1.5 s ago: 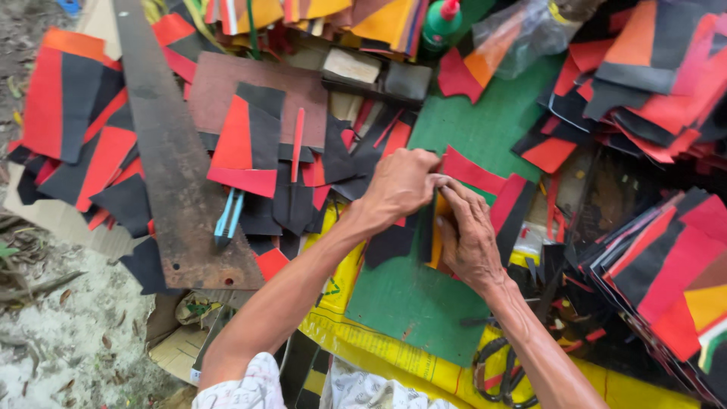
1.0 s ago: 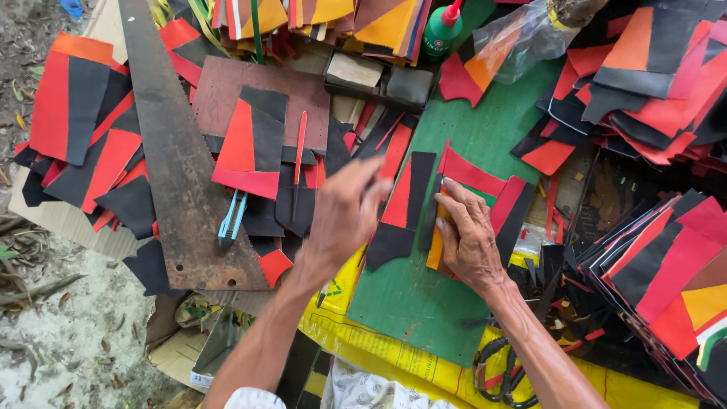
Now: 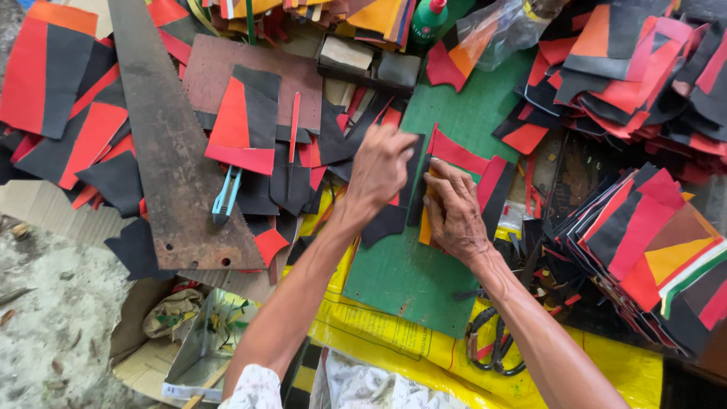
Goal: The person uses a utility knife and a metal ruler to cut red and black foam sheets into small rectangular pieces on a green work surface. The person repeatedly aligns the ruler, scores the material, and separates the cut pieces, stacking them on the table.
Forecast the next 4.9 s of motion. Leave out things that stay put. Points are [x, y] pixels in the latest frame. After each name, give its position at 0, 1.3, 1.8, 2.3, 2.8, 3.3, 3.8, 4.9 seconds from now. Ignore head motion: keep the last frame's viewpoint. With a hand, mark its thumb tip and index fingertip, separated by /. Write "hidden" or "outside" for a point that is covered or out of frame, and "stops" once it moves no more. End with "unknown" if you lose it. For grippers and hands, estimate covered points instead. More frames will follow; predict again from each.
black patchwork piece with a red triangle: [402, 191] [415, 180] [425, 178] [430, 161] [433, 161] [437, 170] [438, 170] [421, 170]
left hand: [409, 151]/[414, 137] [394, 221]/[388, 186] [387, 211]/[391, 192] [396, 221]/[390, 210] [396, 203]/[386, 192] [399, 200]/[388, 189] [398, 204]/[387, 195] [389, 201]/[383, 192]
right hand: [428, 200]/[427, 177] [416, 210]/[423, 178] [420, 209]/[426, 177] [423, 224]/[429, 190] [446, 194]/[435, 163] [429, 202]/[427, 170] [463, 186]/[449, 160] [422, 208]/[421, 178]

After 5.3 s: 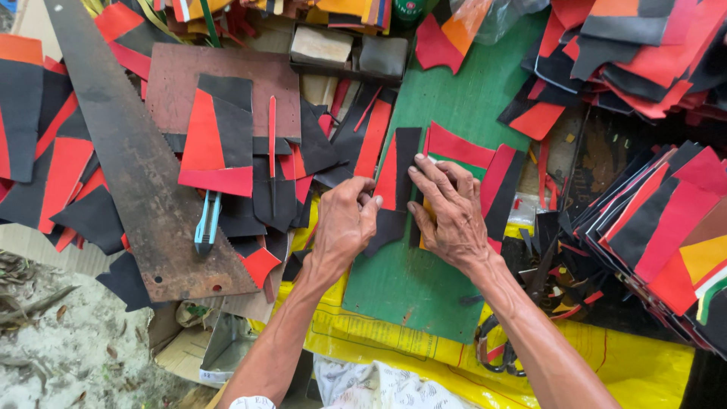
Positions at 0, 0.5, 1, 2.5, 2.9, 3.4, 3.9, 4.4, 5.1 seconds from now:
black patchwork piece with a red triangle: [394, 184] [393, 186] [397, 196] [396, 208] [398, 205] [399, 207] [394, 194] [389, 171] [389, 171]
thin black strip with a red tip: [416, 199] [416, 199] [416, 199] [416, 199] [416, 199] [416, 199] [416, 199] [417, 180] [302, 142]
left hand: [377, 195]/[373, 183] [377, 201]/[371, 188] [378, 206]/[376, 191] [362, 232]/[364, 209] [365, 240]/[367, 211] [366, 238]/[371, 212] [369, 229]/[376, 205] [418, 216]/[409, 211] [319, 174]/[310, 171]
right hand: [413, 207]/[413, 170] [412, 212]/[414, 172] [411, 218]/[416, 176] [408, 222]/[411, 182] [409, 222]/[411, 181] [409, 218]/[413, 178] [411, 211]/[413, 169] [432, 185]/[437, 146] [433, 183]/[436, 147]

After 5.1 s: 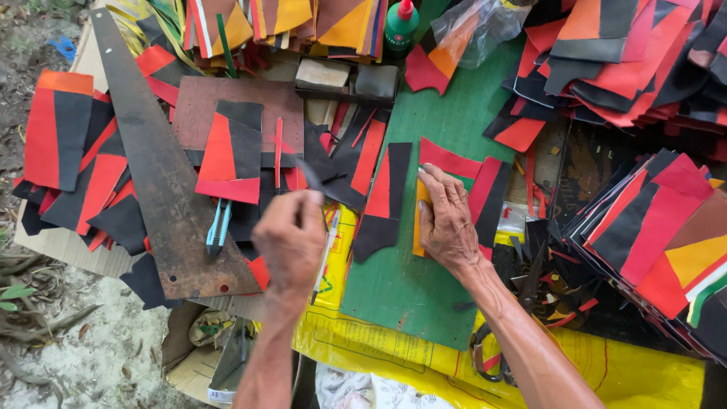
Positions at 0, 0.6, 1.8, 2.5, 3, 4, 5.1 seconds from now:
black patchwork piece with a red triangle: [384, 200] [385, 196] [396, 200] hidden hidden outside outside
thin black strip with a red tip: [304, 170] [269, 166] stops
left hand: [317, 194]/[309, 192] [381, 248]/[363, 228] [379, 249]/[378, 229] outside [264, 206]/[265, 199] [202, 196]/[172, 163] outside
right hand: [424, 205]/[424, 172] [419, 203]/[420, 170] [419, 205]/[421, 168] [430, 210]/[430, 175] [416, 207]/[410, 176] [456, 201]/[451, 177] [547, 44]/[550, 22]

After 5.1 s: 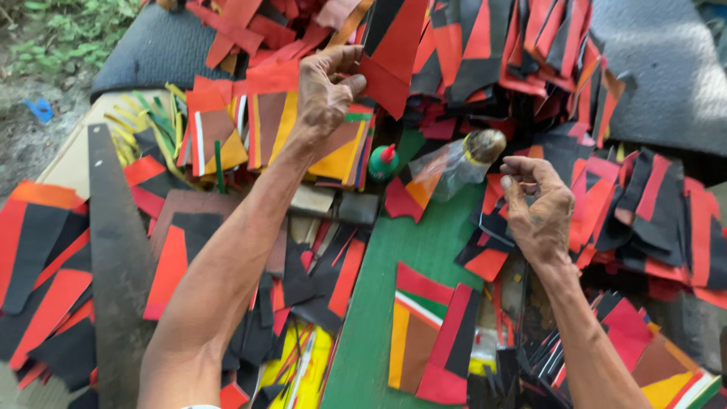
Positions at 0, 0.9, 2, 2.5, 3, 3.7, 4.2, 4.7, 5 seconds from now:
red patchwork piece with a black corner: [392, 51] [355, 317] stops
left hand: [364, 80]/[368, 49] [331, 345]/[332, 325] [336, 337]/[340, 322] [329, 350]/[333, 333] [339, 351]/[340, 339] [344, 346]/[340, 330] [339, 346]/[332, 329] stops
right hand: [507, 177]/[508, 160] [395, 321]/[391, 302] [396, 331]/[389, 299] [390, 352]/[387, 305] [387, 356]/[388, 304] [385, 358]/[388, 303] [384, 359]/[386, 304] [378, 366]/[384, 304] [376, 361]/[382, 302]

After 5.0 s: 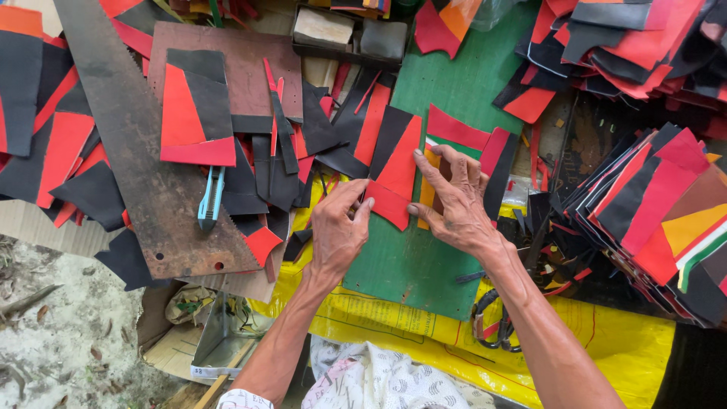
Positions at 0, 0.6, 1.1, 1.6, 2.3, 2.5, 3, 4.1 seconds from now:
red patchwork piece with a black corner: [393, 167] [391, 165] [393, 164] [393, 169] [390, 175] [390, 175] [392, 154] [381, 184]
left hand: [369, 202]/[364, 180] [368, 212]/[362, 179] [368, 211]/[361, 179] [368, 212]/[361, 181] [389, 250]/[387, 237] [391, 226]/[399, 202] [398, 208]/[408, 145] [307, 209]/[308, 179]
right hand: [407, 218]/[416, 157] [411, 223]/[419, 155] [410, 223]/[417, 156] [412, 219]/[417, 157] [438, 292]/[433, 274] [436, 242]/[434, 220] [419, 225]/[434, 137] [453, 255]/[444, 191]

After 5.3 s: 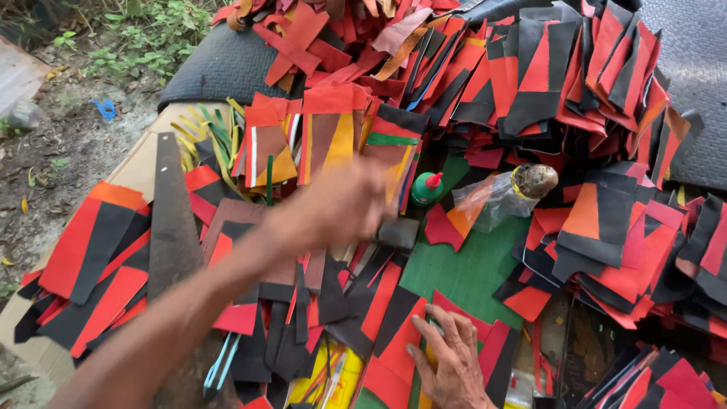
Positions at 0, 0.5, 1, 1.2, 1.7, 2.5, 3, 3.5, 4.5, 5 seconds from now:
tapered brown strip: [402, 30] [399, 113] [397, 200] [395, 235] [444, 367] [430, 396] outside outside outside outside
left hand: [374, 201]/[367, 208] [392, 52]/[387, 49] [386, 57]/[389, 40] [382, 197]/[397, 174] [449, 339]/[460, 318] [448, 340]/[447, 322] [371, 344]/[371, 327] [378, 374]/[367, 339] [372, 364]/[369, 334] [377, 366]/[371, 334]
right hand: [413, 350]/[419, 321] [411, 356]/[417, 324] [412, 369]/[418, 336] [414, 360]/[415, 330] outside/[433, 393] outside outside outside outside outside

